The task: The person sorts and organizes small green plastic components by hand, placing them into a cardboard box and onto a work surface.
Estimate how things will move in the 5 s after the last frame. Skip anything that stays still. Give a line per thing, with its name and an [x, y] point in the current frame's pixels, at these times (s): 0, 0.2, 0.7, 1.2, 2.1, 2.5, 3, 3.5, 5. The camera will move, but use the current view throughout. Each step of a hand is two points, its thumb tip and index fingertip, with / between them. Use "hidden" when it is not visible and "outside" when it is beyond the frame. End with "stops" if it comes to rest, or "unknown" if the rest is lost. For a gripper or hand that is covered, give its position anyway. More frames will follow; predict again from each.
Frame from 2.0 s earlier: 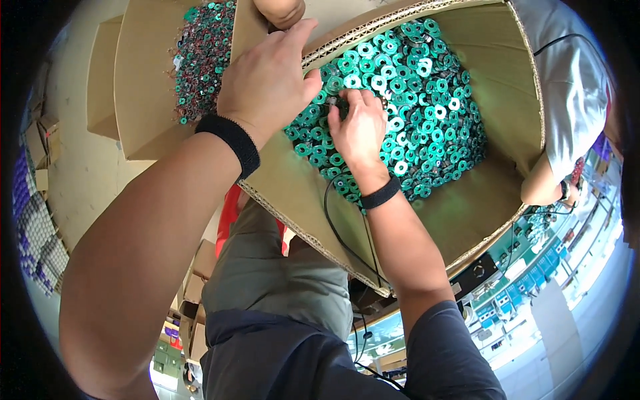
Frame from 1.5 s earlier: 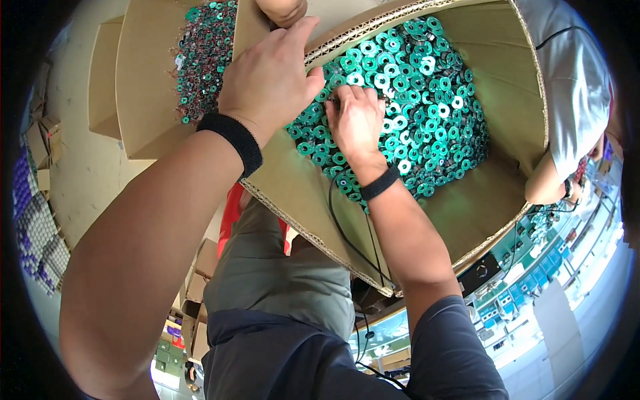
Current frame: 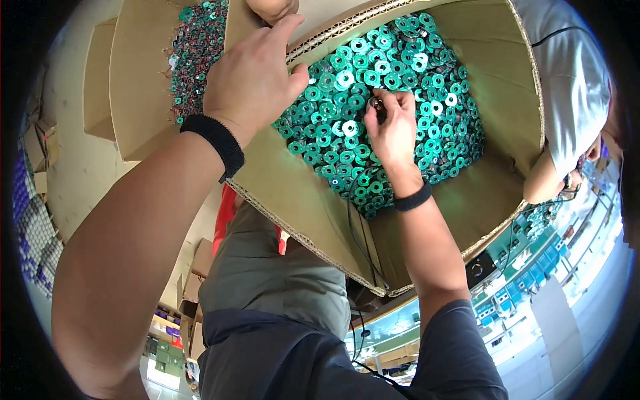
green ring component with metal body: [377, 105] [349, 117] hidden hidden hidden hidden hidden hidden hidden
right hand: [370, 110]/[377, 94] [344, 123]/[347, 106] [297, 116]/[299, 110] [313, 188]/[311, 178] [370, 202]/[371, 167] [362, 214]/[400, 164] [383, 192]/[412, 164] [405, 186]/[416, 173] [394, 176]/[408, 179]

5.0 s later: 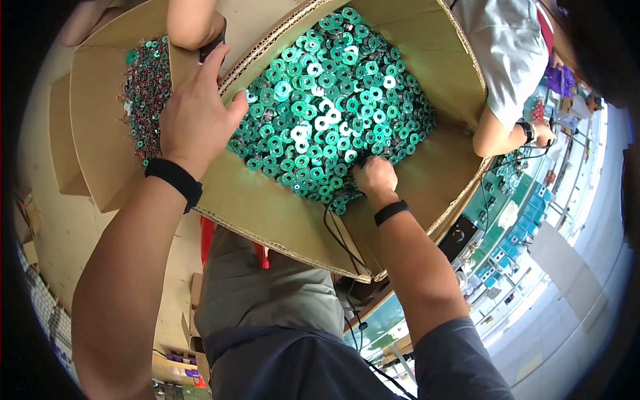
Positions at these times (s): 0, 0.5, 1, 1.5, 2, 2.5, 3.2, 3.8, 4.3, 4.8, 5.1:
left hand: [236, 90]/[225, 47] [236, 92]/[225, 47] [236, 89]/[224, 44] [328, 199]/[338, 180] [365, 145]/[366, 136] [361, 140]/[361, 132] [385, 134]/[387, 132] [383, 152]/[393, 148] [319, 201]/[326, 200] [321, 200]/[317, 197] [329, 204]/[330, 202]
right hand: [354, 169]/[369, 168] [357, 169]/[368, 163] [400, 241]/[403, 233] [388, 301]/[380, 303] [389, 289]/[374, 303] [388, 290]/[372, 305] [390, 290]/[375, 305] stops

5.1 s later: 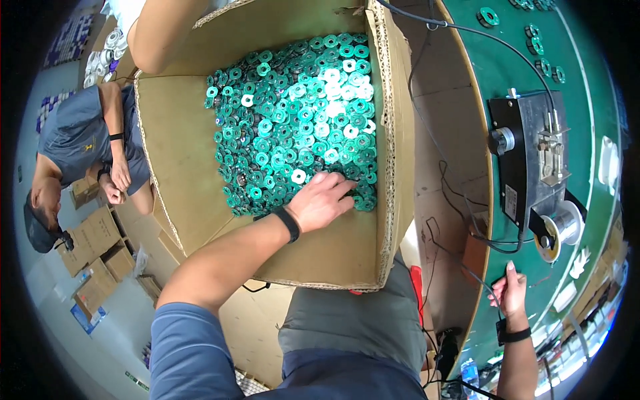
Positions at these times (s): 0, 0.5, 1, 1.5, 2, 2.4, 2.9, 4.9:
green ring component: hidden hidden hidden hidden [307, 122] [320, 108] hidden hidden
bunch of green ring components: [541, 57] [541, 57] [541, 57] [541, 57] [541, 57] [541, 57] [541, 57] [530, 50]
left hand: [340, 209]/[343, 204] [344, 201]/[339, 195] [341, 202]/[340, 201] [338, 197]/[341, 195] [310, 132]/[308, 115] [321, 117]/[319, 100] [315, 119]/[310, 99] [436, 25]/outside
right hand: [513, 262]/[499, 290] [512, 261]/[497, 290] [511, 262]/[497, 291] [512, 261]/[497, 291] [510, 261]/[495, 291] [508, 262]/[492, 291] [504, 260]/[488, 289] [518, 77]/[521, 35]

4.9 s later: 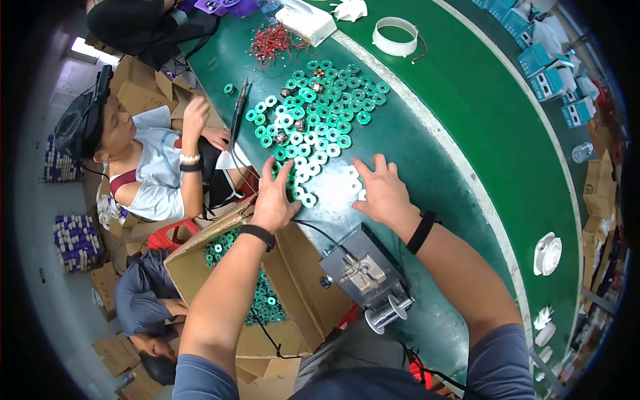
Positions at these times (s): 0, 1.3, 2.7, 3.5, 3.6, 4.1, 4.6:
bunch of green ring components: [357, 184] [361, 188] [366, 185] [376, 183] [394, 181] [449, 359] [252, 344]
bunch of green ring components: [296, 188] [310, 193] [297, 201] [234, 322] [237, 327] [247, 336] [254, 335]
green ring component: [309, 200] [327, 212] stops
left hand: [296, 206]/[289, 162] [308, 212]/[328, 194] [294, 215]/[302, 198] [237, 328]/[231, 315] [240, 333]/[233, 321] [252, 340]/[243, 331] [257, 338]/[248, 331]
right hand: [361, 206]/[358, 164] [366, 203]/[354, 171] [374, 200]/[358, 177] [388, 188]/[373, 182] [404, 190]/[389, 179] [462, 360]/[444, 346] [267, 347]/[253, 336]

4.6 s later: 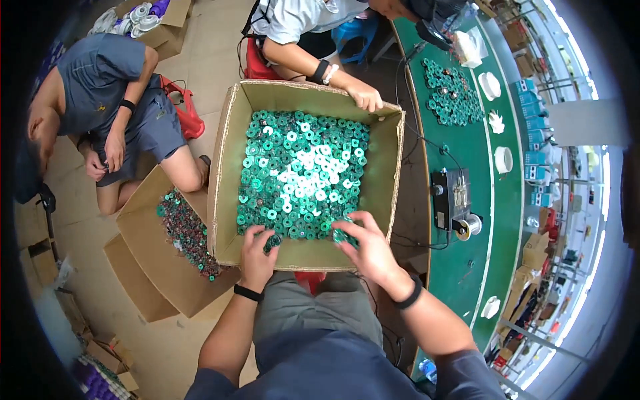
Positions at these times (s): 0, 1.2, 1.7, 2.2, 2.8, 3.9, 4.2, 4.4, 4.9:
left hand: [275, 248]/[271, 232] [279, 253]/[275, 237] [278, 254]/[273, 238] [277, 253]/[273, 238] [280, 250]/[275, 233] [332, 244]/[333, 240] [328, 243]/[326, 239] [328, 241]/[323, 237] [319, 238]/[327, 230]
right hand: [342, 246]/[337, 226] [331, 202]/[337, 186] [332, 193]/[336, 186] [330, 183]/[339, 185] [427, 241]/[427, 238] [437, 269]/[432, 279] stops

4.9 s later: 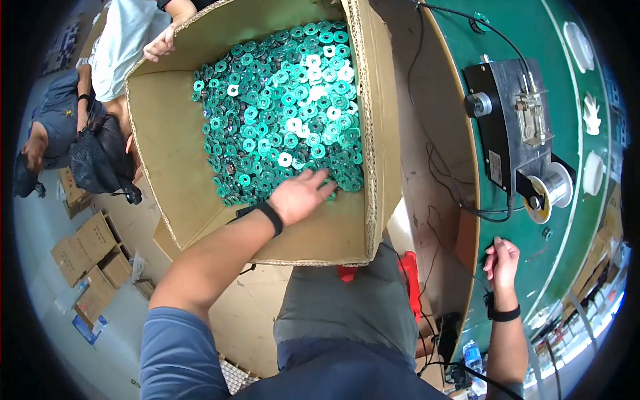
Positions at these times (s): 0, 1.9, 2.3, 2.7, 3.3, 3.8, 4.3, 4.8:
green ring component: hidden [292, 173] [281, 209] hidden hidden hidden hidden hidden
left hand: [314, 196]/[325, 183] [297, 187]/[296, 167] [288, 222]/[286, 191] [355, 97]/[330, 38] [475, 43]/[458, 17] [457, 26]/[452, 18] [453, 17]/outside [449, 11]/outside
right hand: [498, 236]/[490, 253] [487, 217]/[471, 242] [484, 210]/[469, 233] [491, 253]/[487, 266] [563, 48]/[557, 32] outside [506, 8]/outside [506, 1]/outside

